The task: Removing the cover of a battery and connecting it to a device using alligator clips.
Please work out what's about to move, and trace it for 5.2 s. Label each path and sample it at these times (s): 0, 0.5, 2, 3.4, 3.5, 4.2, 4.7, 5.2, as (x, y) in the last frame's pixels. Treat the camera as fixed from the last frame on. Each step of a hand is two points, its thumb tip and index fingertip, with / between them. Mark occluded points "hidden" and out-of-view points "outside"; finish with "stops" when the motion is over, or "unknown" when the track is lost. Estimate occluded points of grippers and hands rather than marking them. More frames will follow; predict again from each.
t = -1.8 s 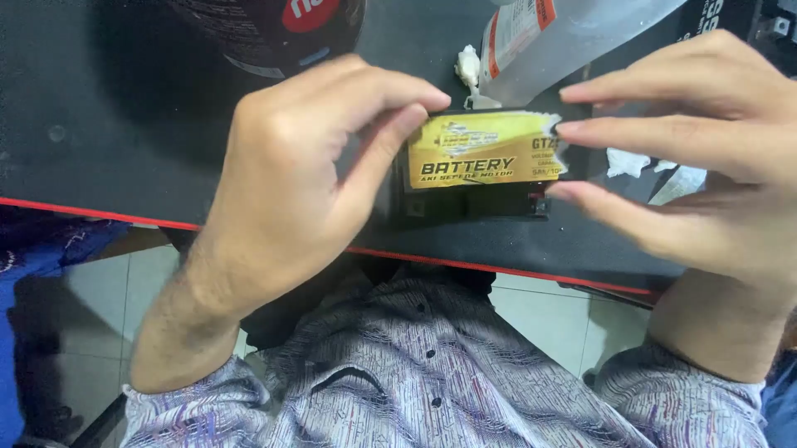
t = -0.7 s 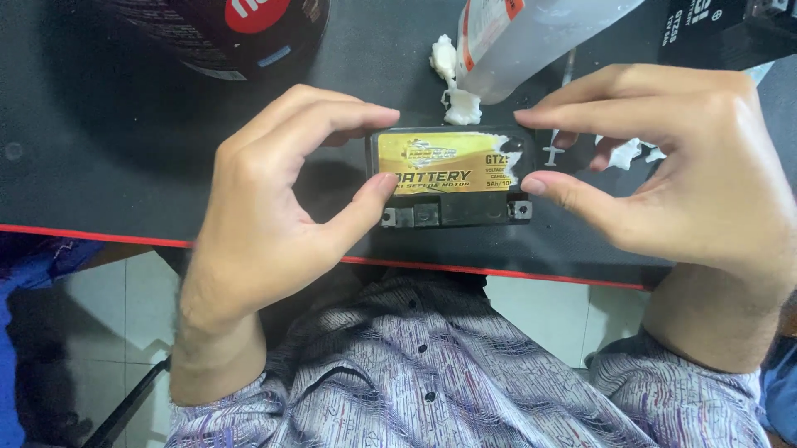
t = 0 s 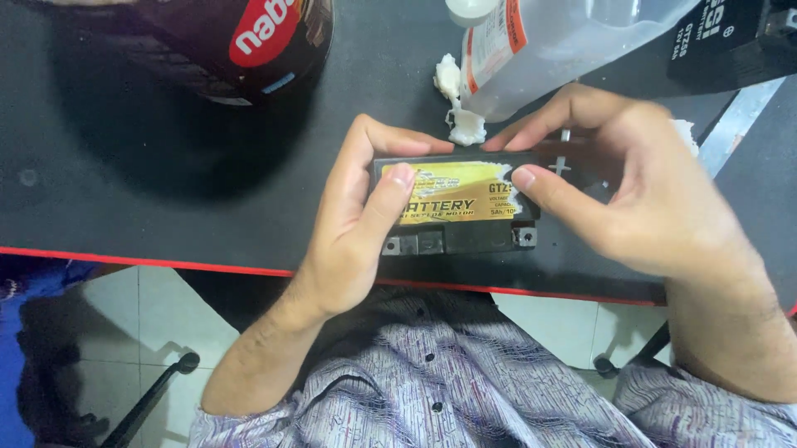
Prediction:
black motorcycle battery: (455, 203) (452, 205) (453, 201) (452, 201) (453, 201) (457, 205) (407, 216) (315, 202)
battery cover with yellow label: (453, 189) (451, 185) (455, 181) (453, 183) (453, 182) (456, 188) (404, 200) (302, 183)
brown Nabati tin: (193, 44) (193, 44) (193, 44) (193, 44) (193, 44) (193, 44) outside outside
left hand: (404, 171)/(421, 155) (413, 175)/(421, 151) (391, 194)/(419, 148) (390, 157)/(425, 150) (389, 153)/(423, 153) (433, 296)/(397, 132) (187, 12)/(11, 15) outside
right hand: (513, 170)/(515, 153) (519, 163)/(495, 141) (530, 198)/(506, 133) (527, 148)/(481, 156) (522, 148)/(484, 157) (452, 237)/(496, 138) (399, 261)/(451, 159) (309, 256)/(349, 143)

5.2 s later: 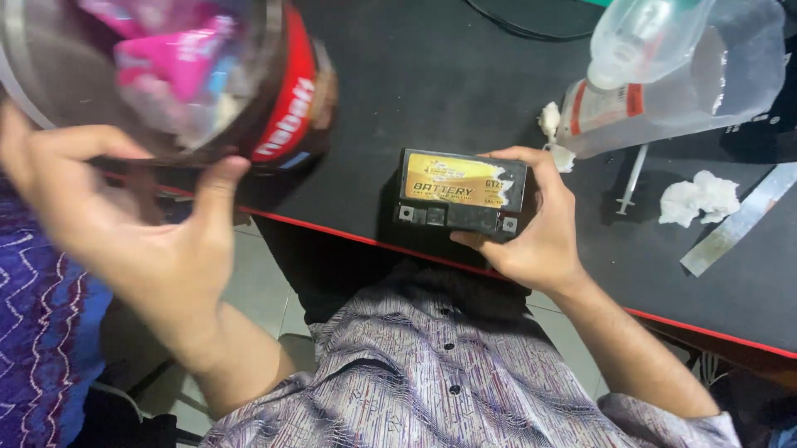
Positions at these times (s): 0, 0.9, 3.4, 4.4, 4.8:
black motorcycle battery: (461, 194) (387, 80) stops
battery cover with yellow label: (462, 179) (387, 63) stops
brown Nabati tin: (168, 77) (66, 45) (137, 66) stops
red-handled alligator clip: hidden hidden (385, 20) (432, 69) (444, 67)
left hand: (237, 150)/(144, 159) (143, 101)/(51, 114) (378, 34)/(374, 10) (423, 91)/(419, 71) (433, 81)/(424, 64)
right hand: (449, 233)/(495, 157) (393, 132)/(417, 40) unknown

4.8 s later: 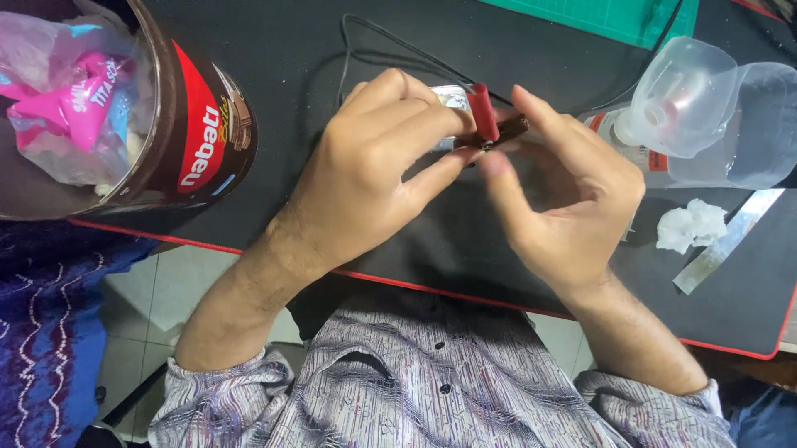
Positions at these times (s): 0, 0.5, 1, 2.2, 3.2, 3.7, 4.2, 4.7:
red-handled alligator clip: (487, 132) (491, 195) (482, 213) (474, 204) (467, 205) (468, 203) (468, 199) (470, 196)
left hand: (477, 148)/(471, 134) (445, 198)/(438, 175) (503, 276)/(452, 212) (470, 235)/(454, 221) (487, 241)/(449, 181) (443, 185)/(453, 81) (434, 176)/(456, 74) (481, 182)/(457, 76)
right hand: (487, 148)/(516, 92) (477, 195)/(521, 152) (464, 219)/(513, 205) (492, 205)/(449, 202) (477, 217)/(456, 221) (480, 212)/(456, 219) (483, 206)/(458, 216) (483, 198)/(476, 212)

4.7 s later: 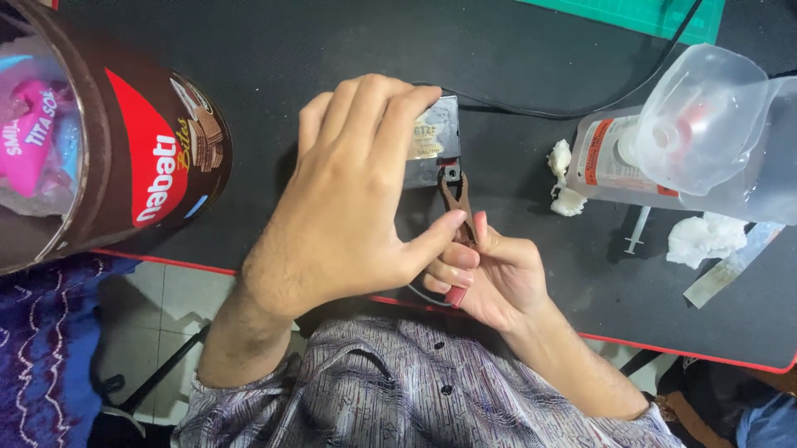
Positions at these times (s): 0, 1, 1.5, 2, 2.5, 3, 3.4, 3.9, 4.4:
black motorcycle battery: (417, 144) (413, 146) (380, 152) stops
battery cover with yellow label: (423, 132) (419, 134) (387, 136) stops
red-handled alligator clip: (460, 218) (467, 219) (467, 210) (470, 210) (504, 202) (495, 215) (474, 242) (478, 214) (488, 214)
left hand: (463, 217)/(434, 103) (439, 220)/(440, 99) (440, 231)/(445, 136) (450, 289)/(409, 241) (446, 278)/(440, 161) (441, 265)/(437, 258) (421, 208)/(425, 211) (456, 154)/(454, 165) (424, 120)/(474, 111)
right hand: (473, 219)/(465, 236) (491, 216)/(447, 244) (460, 242)/(476, 235) (464, 232)/(496, 255) (498, 225)/(513, 210) (490, 240)/(483, 187) (498, 261)/(467, 231) (464, 250)/(497, 190) (523, 194)/(492, 212)

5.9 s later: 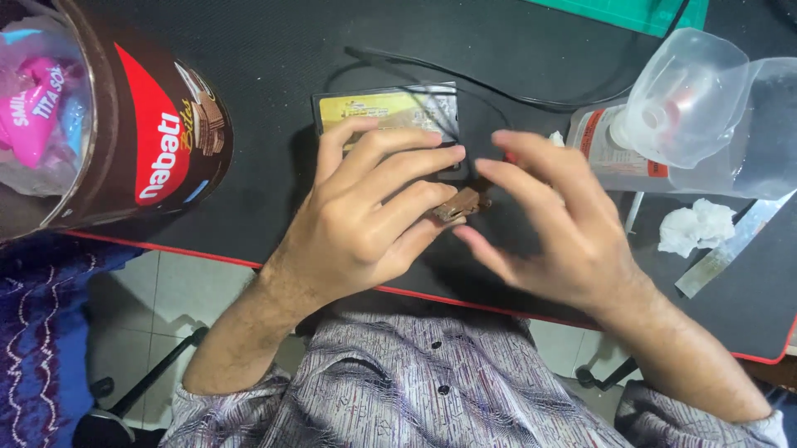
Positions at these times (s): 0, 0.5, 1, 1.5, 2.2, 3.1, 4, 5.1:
black motorcycle battery: (389, 129) (389, 129) (389, 129) (389, 129) (389, 129) (406, 132) (404, 138) (412, 134)
battery cover with yellow label: (387, 115) (387, 115) (387, 115) (387, 115) (387, 115) (398, 111) (414, 125) (420, 128)
red-handled alligator clip: (466, 203) (503, 203) (472, 188) (479, 175) (482, 162) (470, 157) stops
black-handled alligator clip: hidden (432, 194) hidden hidden (399, 50) (413, 94) (408, 81) (409, 83)
left hand: (445, 197)/(443, 194) (428, 150)/(449, 135) (412, 164)/(407, 138) (397, 75)/(411, 109) (409, 59)/(392, 118) (450, 178)/(434, 130) (444, 192)/(444, 89) (453, 164)/(460, 93)
right hand: (467, 221)/(490, 164) (501, 211)/(498, 171) (510, 180)/(481, 152) (545, 175)/(492, 153) (551, 184)/(505, 149) (533, 167)/(505, 141) (511, 149)/(499, 137) (469, 151)/(473, 151)

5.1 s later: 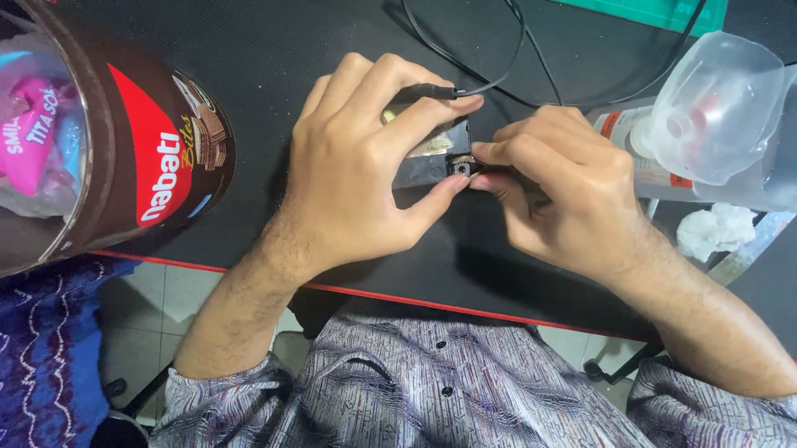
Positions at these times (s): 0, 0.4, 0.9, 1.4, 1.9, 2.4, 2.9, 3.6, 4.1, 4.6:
black motorcycle battery: (421, 147) (420, 146) (421, 145) (423, 147) (424, 146) (424, 148) (422, 147) (394, 144) stops
battery cover with yellow label: (430, 139) (427, 137) (431, 136) (413, 122) (418, 126) (418, 127) (428, 138) (393, 129) stops
red-handled alligator clip: (479, 164) (481, 164) (489, 164) (485, 164) (485, 166) (486, 165) (484, 169) (464, 179) stops
black-handled alligator clip: (417, 93) (413, 88) (418, 89) (423, 93) (427, 99) (430, 100) (423, 91) (355, 112) (327, 83) (292, 96)
left hand: (464, 176)/(471, 103) (464, 176)/(466, 97) (461, 196)/(463, 94) (471, 178)/(482, 104) (472, 185)/(479, 112) (476, 185)/(480, 112) (457, 170)/(477, 99) (336, 129)/(396, 59) (324, 113)/(300, 44) (289, 116)/(278, 60)
right hand: (481, 161)/(485, 161) (485, 183)/(484, 134) (515, 156)/(509, 150) (511, 154)/(503, 153) (519, 153)/(502, 152) (506, 158)/(501, 154) (472, 179)/(487, 150) (443, 167)/(451, 129) unknown

